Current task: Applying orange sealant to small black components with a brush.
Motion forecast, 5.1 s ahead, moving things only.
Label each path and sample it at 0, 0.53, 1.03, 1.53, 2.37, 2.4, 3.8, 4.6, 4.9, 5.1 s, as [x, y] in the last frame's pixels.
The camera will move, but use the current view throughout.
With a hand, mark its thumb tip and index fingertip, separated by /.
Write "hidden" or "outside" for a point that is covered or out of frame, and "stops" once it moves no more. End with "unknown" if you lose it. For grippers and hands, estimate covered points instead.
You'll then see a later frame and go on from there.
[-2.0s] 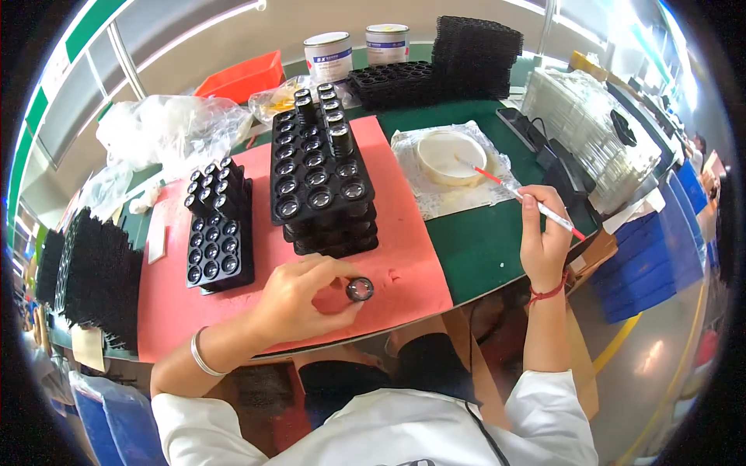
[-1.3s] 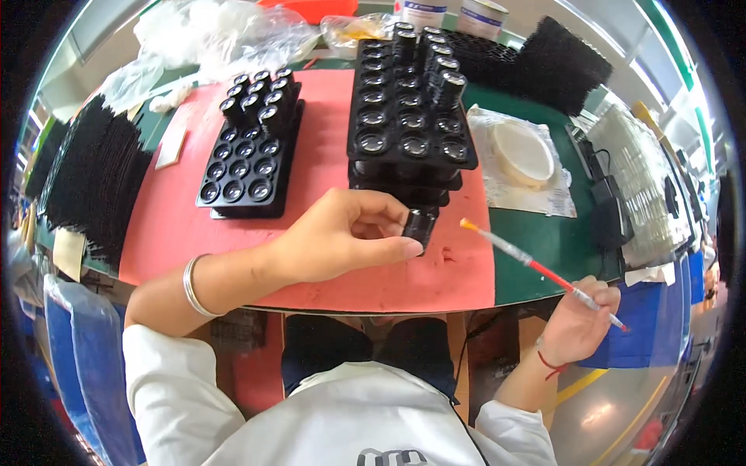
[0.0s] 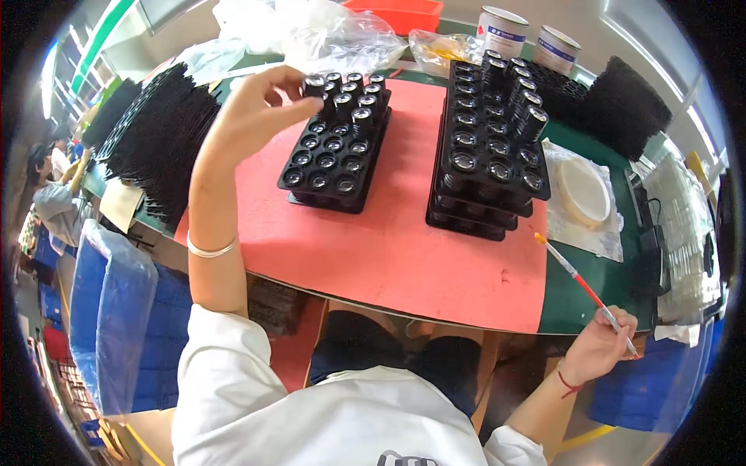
red and white brush: [585, 287] [580, 284] [582, 291] [638, 280] [624, 255] [623, 253] [575, 311] [591, 292] stops
small black cylindrical component: [314, 90] [337, 116] hidden hidden [338, 118] stops
small black cylindrical component: [495, 72] [495, 72] [495, 72] [509, 55] [478, 277] [478, 277] [494, 259] [305, 91] [314, 115] [313, 114]
left hand: [319, 107]/[311, 89] [337, 131]/[321, 121] [477, 77]/[457, 50] [509, 77]/[501, 42] [459, 285]/[486, 266] [460, 285]/[486, 266] [489, 276]/[488, 266] [311, 108]/[300, 94] [315, 130]/[304, 116] [315, 130]/[301, 117]
right hand: [629, 330]/[619, 323] [628, 328]/[617, 321] [631, 336]/[617, 322] [650, 308]/[646, 297] [646, 271]/[635, 265] [651, 275]/[638, 267] [633, 350]/[615, 340] [630, 336]/[617, 329] stops

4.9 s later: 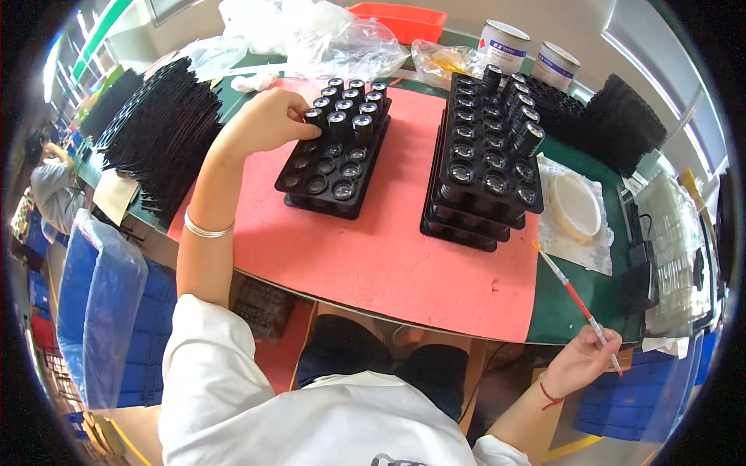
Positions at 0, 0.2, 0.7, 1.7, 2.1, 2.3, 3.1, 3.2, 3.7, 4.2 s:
red and white brush: [579, 302] [577, 300] [574, 305] [625, 281] [617, 263] [624, 267] [567, 331] [567, 331] [575, 322] [581, 307]
small black cylindrical component: [530, 139] [530, 139] [530, 139] [471, 317] [481, 308] [486, 294] [497, 274] [496, 275] [496, 284] [369, 139]
left hand: [313, 134]/[303, 119] [313, 134]/[300, 120] [503, 149]/[485, 104] [456, 321]/[476, 301] [466, 321]/[482, 295] [474, 312]/[485, 289] [493, 293]/[490, 279] [492, 292]/[490, 279] [481, 299]/[493, 280] [365, 165]/[358, 131]
right hand: [621, 345]/[606, 336] [619, 343]/[604, 335] [616, 345]/[600, 336] [636, 288]/[630, 282] [636, 265]/[623, 266] [654, 297]/[641, 286] [622, 373]/[607, 363] [621, 370]/[606, 362] [624, 361]/[607, 353] [619, 348]/[609, 342]

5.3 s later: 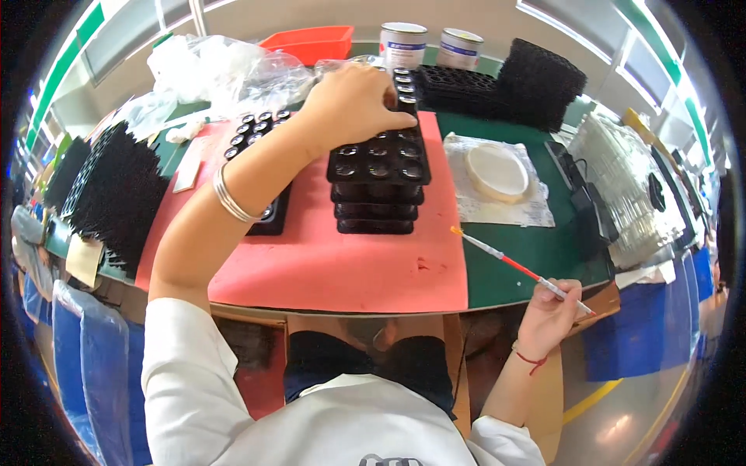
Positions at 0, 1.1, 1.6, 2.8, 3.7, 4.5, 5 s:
red and white brush: [522, 269] [567, 230] [522, 285] [523, 264] [534, 249] [520, 251] [526, 251]
small black cylindrical component: [406, 107] [404, 265] [406, 247] [406, 260] [253, 166] [248, 169] [248, 169]
left hand: [406, 121]/[381, 101] [394, 286]/[401, 259] [404, 267]/[389, 261] [391, 282]/[400, 260] [250, 180]/[238, 170] [253, 142]/[239, 134] [380, 85]/[368, 72]
right hand: [580, 292]/[564, 292] [602, 243]/[587, 240] [591, 310]/[572, 308] [577, 296]/[565, 289] [576, 293]/[565, 285] [569, 292]/[557, 283] [568, 288]/[555, 276]

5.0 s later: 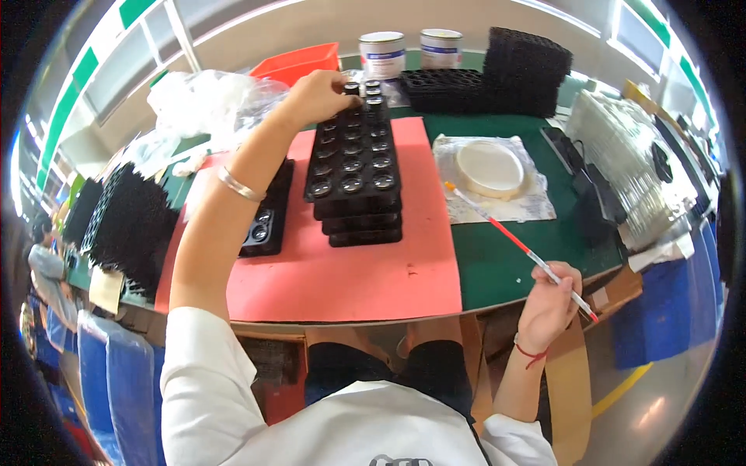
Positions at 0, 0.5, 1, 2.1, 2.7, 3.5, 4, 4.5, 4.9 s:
red and white brush: [522, 247] [569, 223] [551, 207] [505, 288] [518, 275] [522, 265] [516, 263] [516, 268] [561, 261]
small black cylindrical component: [352, 92] [391, 307] [391, 302] [385, 260] [384, 274] [224, 199] stops
small black cylindrical component: [374, 110] [374, 110] [374, 110] [374, 110] [374, 110] [374, 110] [374, 110] [375, 107] [370, 92]
left hand: [358, 100]/[347, 89] [376, 292]/[392, 282] [380, 308]/[399, 285] [386, 282]/[375, 272] [376, 295]/[386, 268] [235, 209]/[224, 200] [224, 208]/[211, 193] [370, 119]/[351, 96] [376, 111]/[359, 89]
right hand: [571, 281]/[556, 270] [593, 232]/[582, 226] [569, 202]/[558, 206] [585, 302]/[560, 300] [589, 293]/[566, 291] [588, 290]/[566, 287] [587, 289]/[562, 285] [585, 290]/[562, 287] [610, 292]/[593, 282]

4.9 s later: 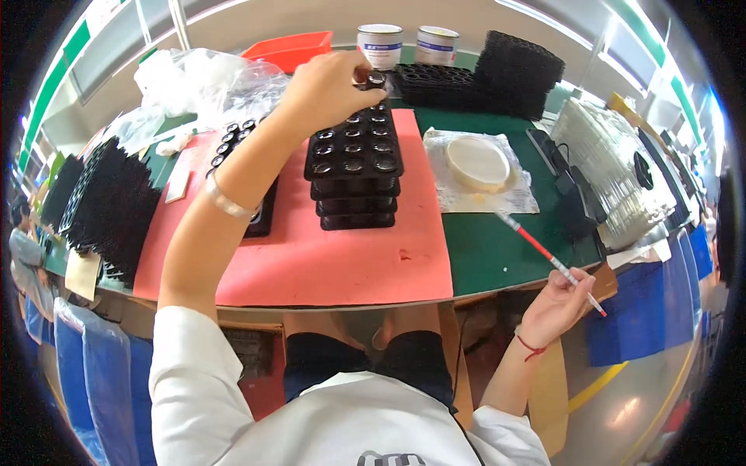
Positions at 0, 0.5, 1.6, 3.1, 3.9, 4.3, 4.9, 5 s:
red and white brush: [545, 254] [554, 218] [509, 261] [503, 250] [498, 247] [495, 260] [487, 261] [494, 264]
small black cylindrical component: [374, 80] [375, 273] [383, 250] [318, 228] [254, 185] stops
small black cylindrical component: [379, 85] [379, 85] [379, 85] [379, 85] [379, 85] [379, 85] [408, 91] [443, 176]
left hand: [380, 98]/[364, 76] [366, 291]/[379, 268] [380, 265]/[373, 256] [313, 242]/[306, 213] [257, 198]/[238, 187] [352, 121]/[322, 103] [409, 112]/[402, 86] [421, 192]/[432, 160]
right hand: [591, 283]/[575, 274] [574, 227]/[565, 220] [583, 276]/[563, 276] [571, 266]/[546, 269] [567, 266]/[543, 268] [559, 271]/[535, 272] [549, 273]/[528, 274] [557, 270]/[534, 272]

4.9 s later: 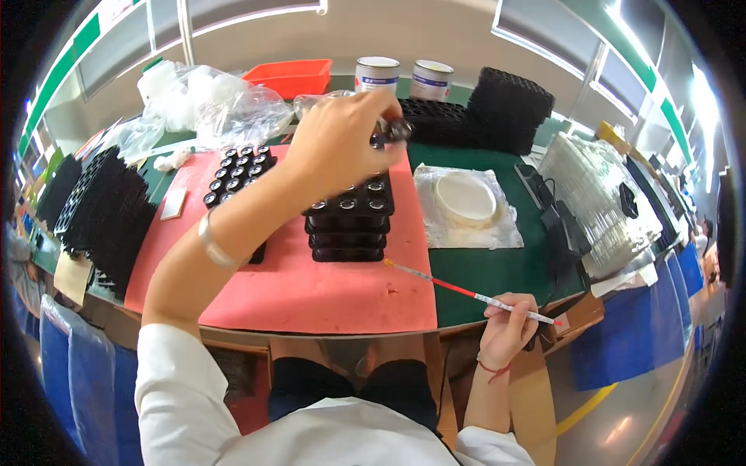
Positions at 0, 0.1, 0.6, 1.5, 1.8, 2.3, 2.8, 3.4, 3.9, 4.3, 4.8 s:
red and white brush: [469, 292] [476, 296] [526, 248] [512, 273] [478, 296] [470, 295] [484, 287] [490, 285] [483, 283] [477, 287] [473, 292]
small black cylindrical component: [396, 130] [425, 215] [371, 318] [369, 276] [369, 273] [371, 276] [367, 283] [219, 215] stops
left hand: [396, 150]/[390, 125] [405, 229]/[415, 200] [359, 328]/[369, 305] [368, 294]/[367, 277] [368, 290]/[362, 280] [369, 289]/[367, 280] [359, 306]/[360, 280] [222, 228]/[211, 211] [228, 227]/[213, 216] [238, 193]/[223, 179] [373, 128]/[357, 109]
right hand: [530, 303]/[509, 305] [537, 300]/[516, 303] [545, 253]/[537, 250] [565, 288]/[547, 288] [546, 298]/[526, 303] [541, 301]/[517, 301] [551, 297]/[530, 300] [552, 295]/[536, 301] [548, 297]/[529, 300] [544, 300]/[525, 300] [540, 303]/[517, 301]

